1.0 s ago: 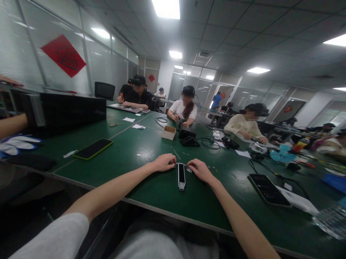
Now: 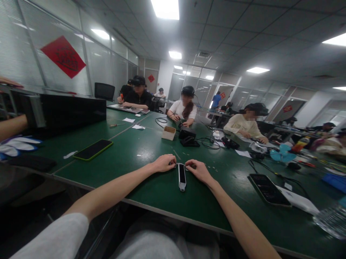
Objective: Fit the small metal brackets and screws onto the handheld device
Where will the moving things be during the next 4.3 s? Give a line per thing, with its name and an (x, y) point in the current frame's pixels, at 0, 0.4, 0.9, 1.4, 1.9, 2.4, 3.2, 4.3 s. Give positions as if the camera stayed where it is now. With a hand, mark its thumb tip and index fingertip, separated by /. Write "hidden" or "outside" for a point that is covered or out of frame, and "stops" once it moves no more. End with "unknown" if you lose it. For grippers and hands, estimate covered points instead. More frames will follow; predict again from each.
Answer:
right hand: (187, 167)/(185, 165) (207, 163)/(206, 162) (206, 164)/(205, 165) (189, 166)/(189, 169) (188, 166)/(189, 169) (187, 165)/(188, 168) (187, 167)/(187, 166) (209, 169)/(211, 170)

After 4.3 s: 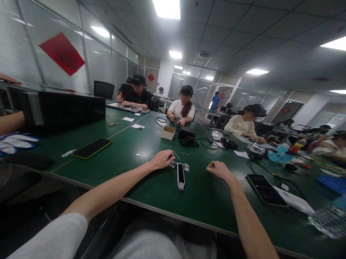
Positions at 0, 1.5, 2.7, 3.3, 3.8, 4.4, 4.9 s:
left hand: (174, 158)/(172, 159) (178, 163)/(180, 162) (174, 165)/(174, 164) stops
right hand: (208, 169)/(209, 170) (183, 163)/(182, 163) (187, 167)/(186, 168) stops

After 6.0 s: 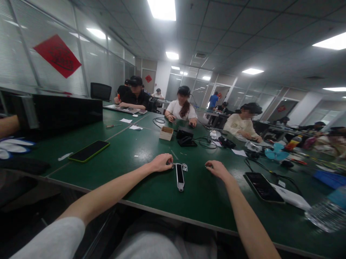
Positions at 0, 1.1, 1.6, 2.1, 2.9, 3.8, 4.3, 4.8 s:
right hand: (208, 167)/(206, 166) (186, 167)/(185, 167) (186, 166)/(184, 166) (186, 166)/(185, 166) (186, 167)/(185, 166) (186, 166)/(183, 166) (186, 168)/(184, 167) (188, 165)/(185, 165)

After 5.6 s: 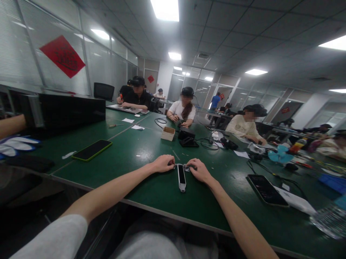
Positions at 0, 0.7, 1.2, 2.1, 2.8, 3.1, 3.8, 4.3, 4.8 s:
left hand: (174, 166)/(174, 165) (174, 166)/(174, 165) (172, 164)/(173, 163) (181, 167)/(182, 166) (180, 166)/(181, 165) (179, 166)/(181, 165) (172, 166)/(173, 165) stops
right hand: (191, 167)/(186, 167) (196, 165)/(193, 163) (212, 168)/(211, 169) (183, 166)/(181, 166) (183, 165)/(181, 166) (182, 167)/(181, 167) (190, 166)/(189, 167) stops

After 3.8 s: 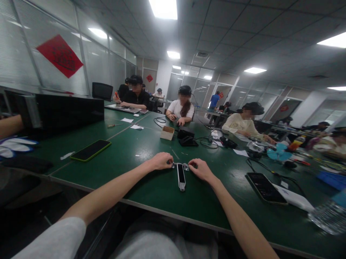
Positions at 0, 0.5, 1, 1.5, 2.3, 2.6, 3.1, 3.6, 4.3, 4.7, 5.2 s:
silver handheld device with black face: (181, 176) (181, 176) (181, 176) (181, 176) (181, 176) (181, 176) (181, 176) (181, 176) (228, 166) hidden hidden
small metal bracket: (186, 167) (186, 167) (186, 167) (185, 167) (185, 167) (185, 167) (185, 167) (201, 164) (219, 160) (224, 161) (227, 162)
right hand: (189, 165)/(188, 166) (187, 166)/(187, 168) (187, 166)/(186, 168) (187, 167)/(186, 168) (187, 167)/(186, 168) (187, 167)/(186, 168) (187, 167)/(186, 168) (179, 169)/(184, 168) (225, 164)/(229, 163) (230, 163)/(227, 158) (232, 166)/(228, 160)

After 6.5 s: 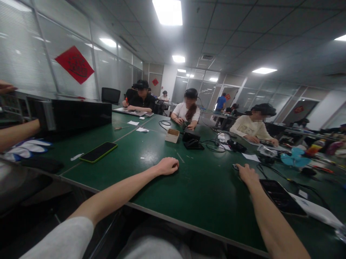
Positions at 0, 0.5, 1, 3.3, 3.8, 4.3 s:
right hand: (240, 170)/(236, 166) (241, 171)/(236, 164) (241, 170)/(247, 166) unknown

